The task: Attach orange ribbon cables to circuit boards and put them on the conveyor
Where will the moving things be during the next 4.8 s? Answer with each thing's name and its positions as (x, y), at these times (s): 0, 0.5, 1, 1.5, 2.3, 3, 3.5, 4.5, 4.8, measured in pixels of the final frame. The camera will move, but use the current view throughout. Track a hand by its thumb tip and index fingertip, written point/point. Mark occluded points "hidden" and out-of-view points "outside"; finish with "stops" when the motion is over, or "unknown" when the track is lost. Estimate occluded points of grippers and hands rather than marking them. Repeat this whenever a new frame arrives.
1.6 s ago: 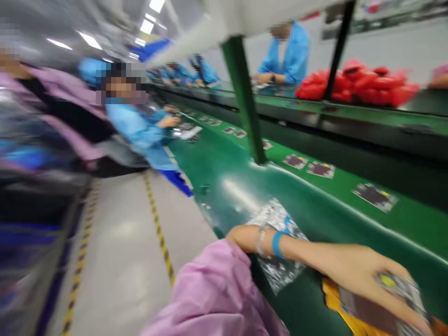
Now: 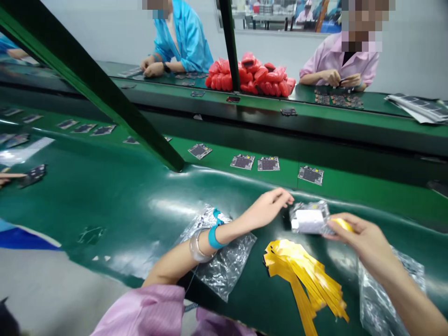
grey circuit board: (309, 218) (446, 194) stops
orange ribbon cable: (342, 224) (410, 212) (410, 212) (410, 212) (410, 212) (410, 212) (410, 212) (410, 212) hidden
grey circuit board: (268, 163) (268, 163) (284, 170) (309, 213) (312, 243) (285, 226) (293, 237) (297, 232) (303, 224)
orange ribbon cable: hidden hidden (290, 253) (335, 224) (346, 244) (331, 244) (328, 250) (329, 240) (335, 234)
grey circuit board: (199, 150) (199, 150) (199, 150) (199, 150) (199, 150) (199, 150) (199, 150) (199, 150) (267, 166)
left hand: (292, 197)/(292, 205) (272, 167)/(273, 157) (285, 171)/(283, 162) (307, 207)/(297, 196) (315, 233)/(307, 222) (313, 224)/(299, 213) (315, 246)/(310, 234) (302, 202)/(301, 197) (266, 173)/(276, 159)
right hand: (328, 219)/(328, 220) (343, 213)/(344, 209) (282, 246)/(284, 248) (327, 220)/(322, 222) (330, 245)/(335, 238) (326, 246)/(323, 246) (323, 252)/(325, 269) (311, 241)/(311, 245) (319, 229)/(317, 234)

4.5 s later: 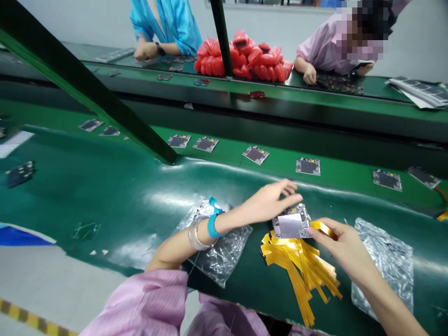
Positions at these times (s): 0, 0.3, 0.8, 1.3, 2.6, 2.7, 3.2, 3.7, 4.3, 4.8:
grey circuit board: (292, 221) (298, 212) (288, 153) (314, 160) stops
orange ribbon cable: (324, 228) (331, 222) (307, 171) (425, 190) stops
grey circuit board: (255, 155) (263, 156) (262, 154) (303, 204) (294, 218) (294, 223) (297, 228) (297, 227) (297, 227) (301, 192)
orange ribbon cable: hidden hidden hidden hidden (335, 223) (329, 232) (329, 236) (328, 234) (328, 237) (338, 214)
left hand: (298, 191)/(297, 186) (262, 163)/(273, 148) (268, 149)/(257, 151) (311, 200)/(301, 199) (320, 223)/(303, 214) (322, 230)/(302, 222) (325, 238)/(303, 229) (324, 239)/(305, 231) (316, 236)/(310, 233) (294, 174)/(289, 168)
right hand: (306, 228)/(307, 233) (315, 217)/(313, 222) (303, 155)/(306, 153) (317, 195)/(318, 197) (334, 226)/(332, 227) (328, 234)/(329, 240) (325, 236)/(326, 247) (327, 237)/(327, 249) (320, 240)/(317, 247) (315, 190)/(317, 190)

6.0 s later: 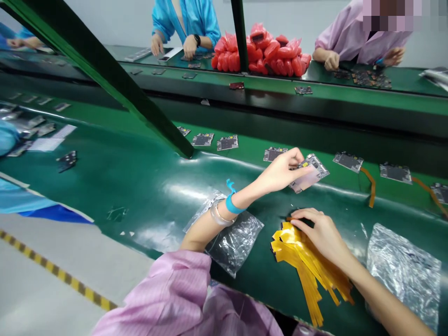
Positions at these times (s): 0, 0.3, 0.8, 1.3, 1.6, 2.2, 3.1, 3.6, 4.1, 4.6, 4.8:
grey circuit board: (308, 173) (326, 205) (342, 219) (340, 218) (335, 220) (336, 218) (319, 186) (323, 155) stops
orange ribbon cable: (298, 224) (368, 212) (368, 224) (358, 232) (357, 234) (354, 237) (350, 213) outside stops
grey circuit board: (227, 143) (227, 143) (227, 143) (227, 143) (227, 143) (227, 143) (276, 152) (274, 137) (296, 161) (319, 208) (324, 212)
orange ribbon cable: hidden hidden hidden hidden hidden hidden hidden hidden (294, 226) (351, 206) (354, 212)
left hand: (316, 170)/(299, 166) (331, 203)/(318, 193) (337, 212)/(324, 205) (350, 233)/(331, 225) (343, 235)/(333, 228) (344, 238)/(331, 231) (278, 160)/(275, 143) (277, 132)/(271, 134) (305, 156)/(294, 156) (332, 204)/(316, 199) (336, 211)/(319, 208)
right hand: (296, 217)/(295, 222) (341, 208)/(345, 206) (343, 219)/(345, 216) (350, 232)/(354, 249) (351, 239)/(350, 249) (345, 244)/(344, 251) (328, 190)/(328, 192) (307, 178)/(308, 175) (290, 228)/(294, 236) (337, 209)/(341, 205) (337, 212)/(338, 208)

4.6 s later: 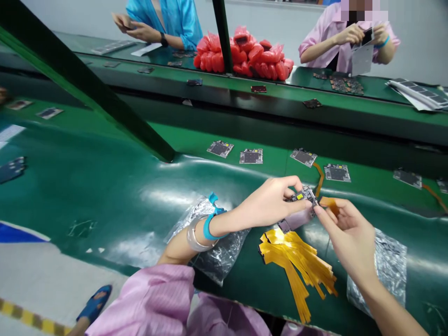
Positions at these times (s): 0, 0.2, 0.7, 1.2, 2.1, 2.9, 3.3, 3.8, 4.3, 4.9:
grey circuit board: (298, 209) (303, 213) (300, 215) (305, 220) (310, 218) (303, 206) (308, 195) (290, 142) (290, 155) (290, 155)
orange ribbon cable: (330, 204) (334, 210) (336, 223) (337, 227) (333, 230) (333, 213) (339, 205) (311, 156) (365, 179) (365, 179)
grey circuit board: (220, 148) (220, 148) (220, 148) (220, 148) (220, 148) (220, 148) (265, 161) (258, 146) (273, 151) (277, 185)
left hand: (313, 204)/(299, 200) (317, 210)/(302, 208) (324, 218)/(310, 209) (327, 227)/(312, 218) (327, 230)/(312, 221) (290, 171)/(289, 164) (270, 168)/(268, 156) (260, 150)/(260, 146) (279, 146)/(276, 139) (302, 179)/(296, 170)
right hand: (319, 208)/(322, 203) (319, 210)/(320, 207) (337, 224)/(338, 230) (338, 226)/(339, 234) (331, 229)/(332, 239) (312, 210)/(313, 216) (316, 199)/(314, 202) (298, 147)/(298, 147) (278, 226)/(278, 225) (274, 229)/(275, 236)

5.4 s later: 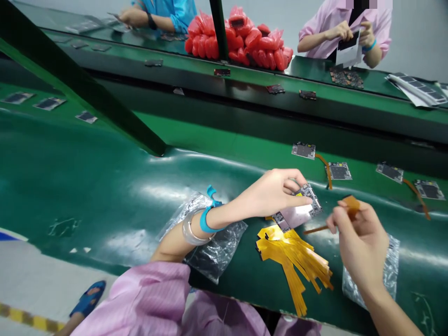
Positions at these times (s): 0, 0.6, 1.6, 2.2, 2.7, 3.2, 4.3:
grey circuit board: (297, 207) (305, 210) (301, 225) (296, 217) (296, 148) (379, 161) (379, 161)
orange ribbon cable: (349, 206) (343, 219) (330, 234) (329, 223) (324, 161) (416, 181) (416, 181)
orange ribbon cable: hidden hidden hidden hidden hidden (281, 227) (319, 213)
left hand: (315, 205)/(303, 194) (324, 205)/(309, 199) (323, 238)/(315, 224) (319, 215)/(315, 215) (291, 166)/(290, 158) (294, 173)/(295, 169) (306, 189)/(302, 191)
right hand: (335, 208)/(335, 206) (337, 221)/(336, 217) (330, 231)/(328, 242) (331, 216)/(314, 217) (311, 154)/(311, 155) (275, 223)/(278, 225) (317, 197)/(315, 197)

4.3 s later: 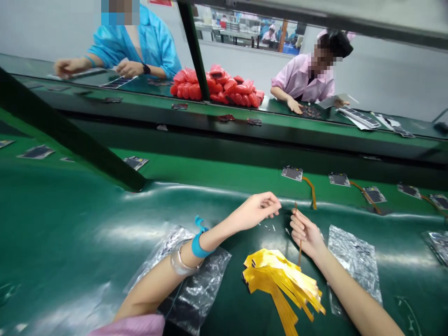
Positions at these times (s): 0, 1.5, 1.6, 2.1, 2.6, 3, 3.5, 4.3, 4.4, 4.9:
grey circuit board: (135, 162) (135, 162) (135, 162) (135, 162) (135, 162) (167, 167) (270, 246) (259, 261) stops
orange ribbon cable: (299, 229) (297, 233) (297, 233) (300, 230) (296, 218) (293, 223) (304, 250) (299, 251) (298, 259) (294, 262)
left hand: (282, 207)/(280, 210) (267, 211)/(268, 212) (267, 211)/(268, 212) (272, 209)/(273, 210) (205, 175)/(206, 163) (192, 163)/(191, 158) (282, 255)/(279, 250) (281, 262)/(276, 259) (279, 264)/(275, 261) (278, 265)/(275, 263)
right hand: (295, 213)/(294, 214) (293, 213)/(289, 216) (293, 212)/(289, 216) (299, 217)/(295, 215) (295, 215)/(294, 215) (293, 218)/(294, 222) (290, 250)/(290, 249) (295, 256)/(294, 267) (290, 262)/(293, 272) (286, 263)/(287, 277)

